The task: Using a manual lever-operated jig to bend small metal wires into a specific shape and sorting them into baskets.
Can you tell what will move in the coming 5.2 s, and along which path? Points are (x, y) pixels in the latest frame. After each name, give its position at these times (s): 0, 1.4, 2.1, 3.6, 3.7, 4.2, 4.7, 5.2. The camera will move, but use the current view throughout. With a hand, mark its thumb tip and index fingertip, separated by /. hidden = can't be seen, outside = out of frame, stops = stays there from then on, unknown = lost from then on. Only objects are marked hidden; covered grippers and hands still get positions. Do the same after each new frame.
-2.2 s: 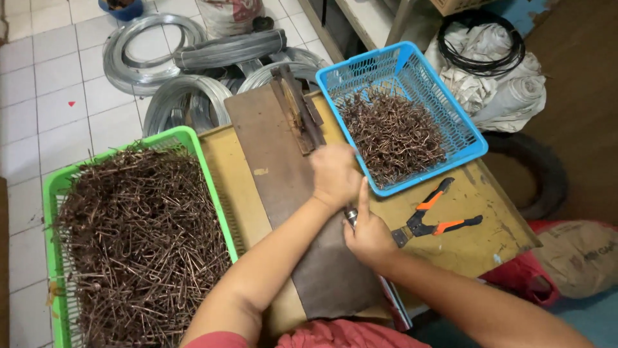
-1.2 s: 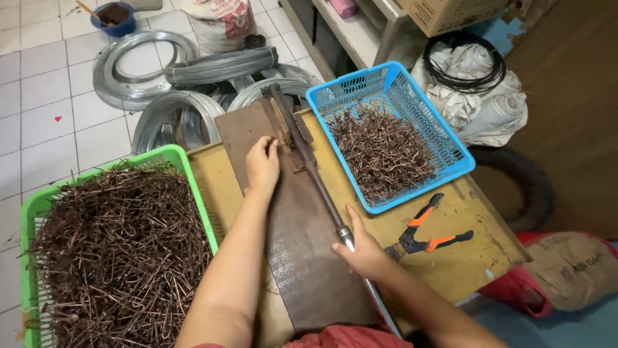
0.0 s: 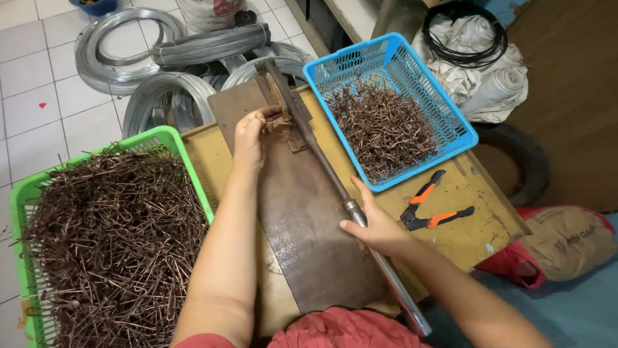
long metal jig lever: (351, 206) (341, 212) stops
small copper-colored wire: (274, 120) (304, 134) (396, 118) hidden hidden hidden hidden hidden
small copper-colored wire: hidden hidden hidden hidden hidden (147, 210) (121, 200) (138, 205)
left hand: (266, 118)/(274, 115) (304, 140)/(305, 118) (410, 123)/(396, 112) (156, 229)/(155, 211) (160, 231)/(161, 218) (143, 228)/(150, 213) (132, 199)/(124, 194) (132, 200)/(125, 188)
right hand: (344, 227)/(351, 179) (334, 226)/(342, 189) (332, 226)/(339, 196) stops

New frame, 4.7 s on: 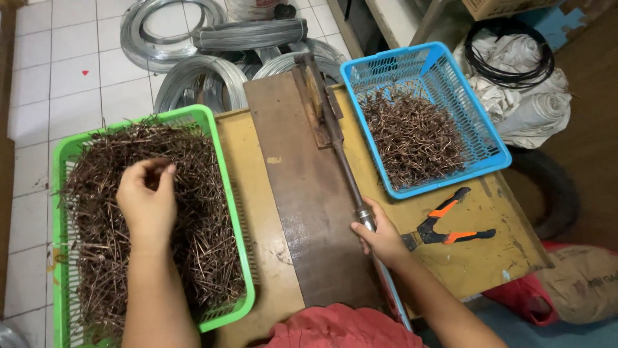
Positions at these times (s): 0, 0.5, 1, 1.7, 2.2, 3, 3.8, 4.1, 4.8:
long metal jig lever: (364, 214) (363, 214) (364, 215) (364, 215) (375, 201) (386, 181) (380, 199) (376, 205) (370, 210)
small copper-colored wire: (160, 168) (175, 175) (231, 192) (293, 173) (296, 109) (305, 125) (318, 117) stops
left hand: (170, 168)/(163, 163) (170, 169)/(165, 157) (222, 174)/(225, 165) (301, 166)/(295, 158) (287, 109)/(281, 108) (295, 120)/(288, 120) (313, 114)/(306, 116) (315, 114)/(307, 114) (318, 113)/(311, 112)
right hand: (354, 226)/(362, 197) (354, 226)/(361, 199) (354, 225)/(360, 199) (359, 230)/(375, 196) (374, 229)/(390, 180) (388, 214)/(395, 157) (376, 228)/(386, 176) (372, 236)/(384, 185) (369, 238)/(379, 194)

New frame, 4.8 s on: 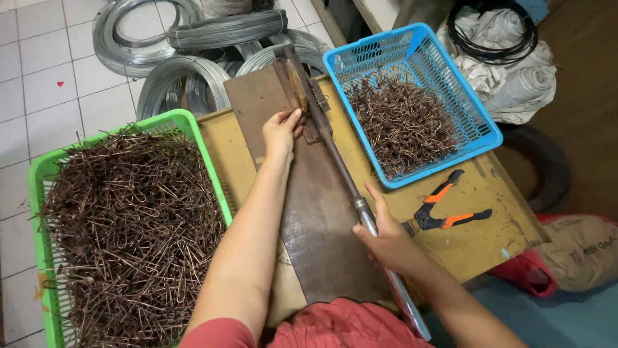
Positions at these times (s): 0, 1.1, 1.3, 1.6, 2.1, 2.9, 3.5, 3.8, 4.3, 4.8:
long metal jig lever: (360, 204) (359, 211) (359, 210) (359, 213) (356, 212) (358, 216) (359, 212) (357, 210) (360, 206) (369, 188)
small copper-colored wire: (305, 112) hidden hidden hidden hidden hidden hidden hidden (297, 118) (304, 127)
left hand: (301, 109)/(295, 108) (404, 193)/(401, 177) (406, 193)/(402, 177) (405, 194)/(402, 178) (404, 198)/(403, 175) (400, 192)/(406, 161) (299, 123)/(268, 104) (298, 120)/(293, 112) (291, 116)/(292, 114) (302, 130)/(300, 135)
right hand: (361, 232)/(368, 187) (345, 240)/(360, 191) (356, 231)/(362, 184) (361, 230)/(357, 189) (356, 230)/(360, 195) (356, 231)/(357, 206) (354, 229)/(378, 182) (344, 224)/(358, 221) (350, 227)/(355, 232) (360, 212)/(363, 215)

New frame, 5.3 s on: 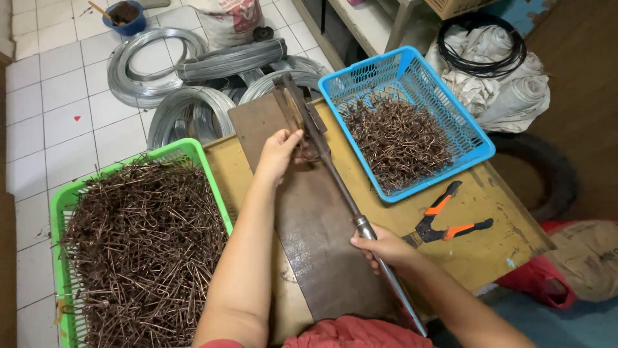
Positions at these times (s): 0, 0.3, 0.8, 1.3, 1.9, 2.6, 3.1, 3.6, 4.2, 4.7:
small copper-colored wire: (303, 143) (317, 148) (326, 154) (330, 153) (327, 151) (325, 152) (330, 168) (374, 102) hidden hidden
left hand: (302, 132)/(301, 138) (324, 156)/(318, 139) (344, 163)/(333, 154) (328, 143)/(335, 139) (335, 156)/(334, 146) (326, 153)/(329, 139) (341, 178)/(341, 163) (380, 104)/(377, 98) (356, 202)/(352, 162) (211, 241)/(199, 224)
right hand: (351, 239)/(354, 241) (351, 240)/(360, 235) (349, 239)/(361, 213) (350, 239)/(359, 218) (349, 240)/(360, 220) (350, 240)/(359, 225) (351, 239)/(359, 225) (350, 235)/(360, 220) (348, 237)/(357, 222) (346, 237)/(355, 224)

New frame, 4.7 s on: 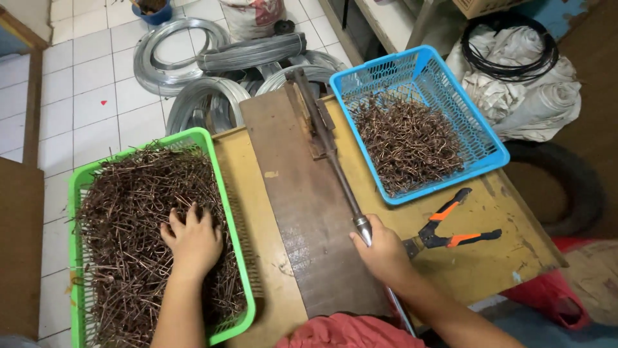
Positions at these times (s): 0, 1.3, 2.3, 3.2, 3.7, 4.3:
long metal jig lever: (361, 222) (363, 223) (363, 224) (362, 224) (365, 222) (373, 186)
small copper-colored wire: hidden (216, 207) (209, 205) (259, 209) (268, 189) (294, 136)
left hand: (218, 230)/(207, 213) (218, 216)/(221, 198) (213, 213)/(209, 194) (254, 221)/(255, 211) (265, 192)/(260, 181) (292, 139)/(289, 132)
right hand: (351, 237)/(361, 225) (355, 235)/(362, 226) (355, 236)/(363, 227) (354, 236)/(361, 228) (358, 237)/(362, 222) (372, 207)/(368, 207)

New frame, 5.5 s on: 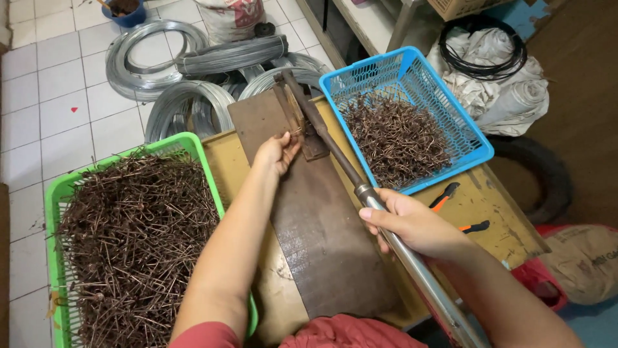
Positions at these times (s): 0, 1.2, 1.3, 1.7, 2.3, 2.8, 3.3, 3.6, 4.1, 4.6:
long metal jig lever: (365, 192) (369, 203) (368, 205) (367, 211) (362, 217) (358, 215) (358, 220) stops
small copper-colored wire: (295, 136) (301, 126) (302, 128) (302, 124) (302, 124) (301, 122) (306, 126) stops
left hand: (289, 130)/(286, 131) (298, 122)/(291, 122) (298, 125)/(292, 123) (301, 125)/(294, 118) (299, 130)/(293, 117) (295, 130)/(288, 114) (288, 136)/(277, 110) (362, 178)/(379, 156) (387, 203)/(394, 185) (381, 207)/(393, 183)
right hand: (362, 213)/(357, 208) (368, 226)/(363, 206) (368, 230)/(363, 207) (368, 236)/(366, 210) (360, 239)/(360, 212) (357, 239)/(355, 211) (351, 240)/(361, 213) (361, 241)/(371, 193) (354, 240)/(361, 202) (362, 239)/(365, 209)

